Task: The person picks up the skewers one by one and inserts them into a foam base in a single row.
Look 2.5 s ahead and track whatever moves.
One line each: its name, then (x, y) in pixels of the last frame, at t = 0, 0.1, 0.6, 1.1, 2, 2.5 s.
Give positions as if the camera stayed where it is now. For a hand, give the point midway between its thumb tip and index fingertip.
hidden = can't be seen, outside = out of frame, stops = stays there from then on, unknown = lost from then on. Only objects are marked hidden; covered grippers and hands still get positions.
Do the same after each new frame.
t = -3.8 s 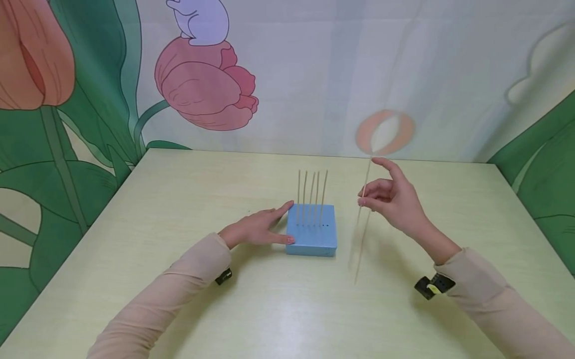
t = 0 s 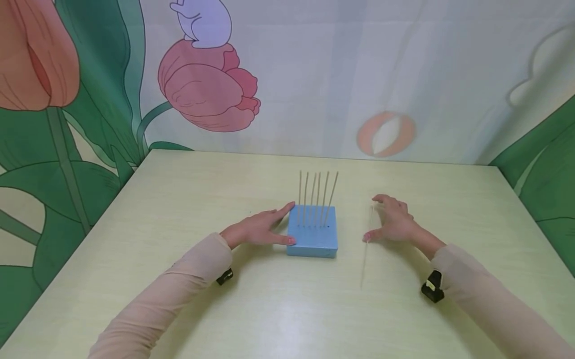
thin wooden skewer: (367, 246) (369, 237) (376, 205) (364, 200) (341, 189) (336, 195)
right hand: (362, 212) (362, 207) (368, 186) (358, 191) (334, 185) (329, 192)

